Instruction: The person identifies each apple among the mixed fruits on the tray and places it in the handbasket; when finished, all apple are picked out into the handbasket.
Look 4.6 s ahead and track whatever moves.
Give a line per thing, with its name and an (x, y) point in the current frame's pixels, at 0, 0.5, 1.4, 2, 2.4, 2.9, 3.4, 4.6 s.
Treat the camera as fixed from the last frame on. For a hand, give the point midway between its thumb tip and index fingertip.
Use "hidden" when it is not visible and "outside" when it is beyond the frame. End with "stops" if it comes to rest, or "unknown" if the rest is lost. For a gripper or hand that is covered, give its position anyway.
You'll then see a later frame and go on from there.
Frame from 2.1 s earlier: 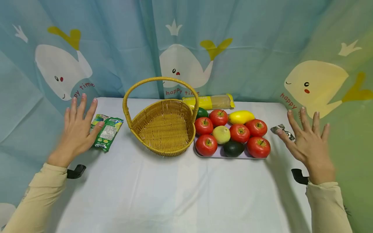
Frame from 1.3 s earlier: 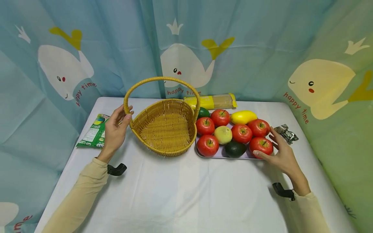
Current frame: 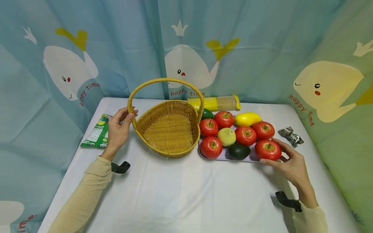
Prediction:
red apple: (268, 150) (260, 145) (214, 133) (191, 129) (180, 122) (173, 119) (163, 113) (159, 116)
right hand: (275, 149) (269, 144) (224, 132) (199, 128) (188, 121) (180, 117) (170, 112) (166, 115)

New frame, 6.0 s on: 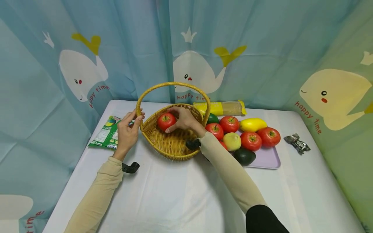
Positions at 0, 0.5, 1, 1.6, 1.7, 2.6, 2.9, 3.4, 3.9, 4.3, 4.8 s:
red apple: (223, 146) (223, 146) (223, 146) (223, 146) (223, 146) (220, 149) (220, 150) (222, 150) (220, 145) (206, 140) (192, 132)
right hand: (174, 121) (184, 121) (205, 134) (222, 147) (223, 149) (222, 153) (221, 153) (222, 151) (220, 144) (207, 139) (194, 130)

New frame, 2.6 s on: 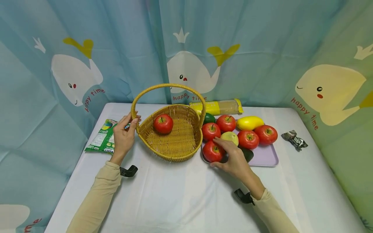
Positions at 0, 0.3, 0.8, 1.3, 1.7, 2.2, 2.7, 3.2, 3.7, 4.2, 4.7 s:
red apple: (213, 151) (213, 152) (215, 151) (211, 147) (196, 142) (184, 134) (180, 125) (179, 120) stops
right hand: (219, 153) (218, 152) (219, 150) (216, 144) (203, 139) (190, 131) (185, 122) (183, 117) stops

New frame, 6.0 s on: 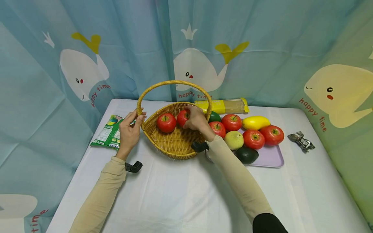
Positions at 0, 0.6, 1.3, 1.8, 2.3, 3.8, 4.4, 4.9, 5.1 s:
red apple: (273, 135) (273, 135) (273, 135) (273, 135) (273, 135) (276, 133) (275, 128) (261, 125) (252, 126)
right hand: (191, 117) (187, 117) (226, 131) (268, 130) (279, 132) (286, 130) (286, 125) (272, 122) (263, 122)

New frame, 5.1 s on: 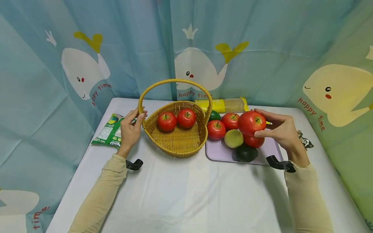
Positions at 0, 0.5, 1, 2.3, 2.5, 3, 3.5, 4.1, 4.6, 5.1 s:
red apple: (252, 124) (230, 125) (210, 128) (178, 128) (175, 127) (172, 129) (170, 131) (168, 137) (168, 140) (170, 140)
right hand: (263, 121) (240, 123) (220, 127) (185, 125) (182, 126) (179, 128) (177, 131) (173, 136) (175, 138) (178, 139)

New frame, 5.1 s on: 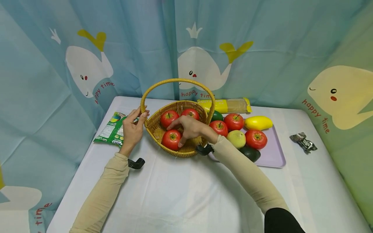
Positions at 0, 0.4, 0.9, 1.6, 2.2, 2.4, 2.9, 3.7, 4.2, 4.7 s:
right hand: (180, 139) (178, 137) (180, 135) (207, 132) (245, 128) (255, 128) (269, 132) (268, 138) (266, 137) (265, 137)

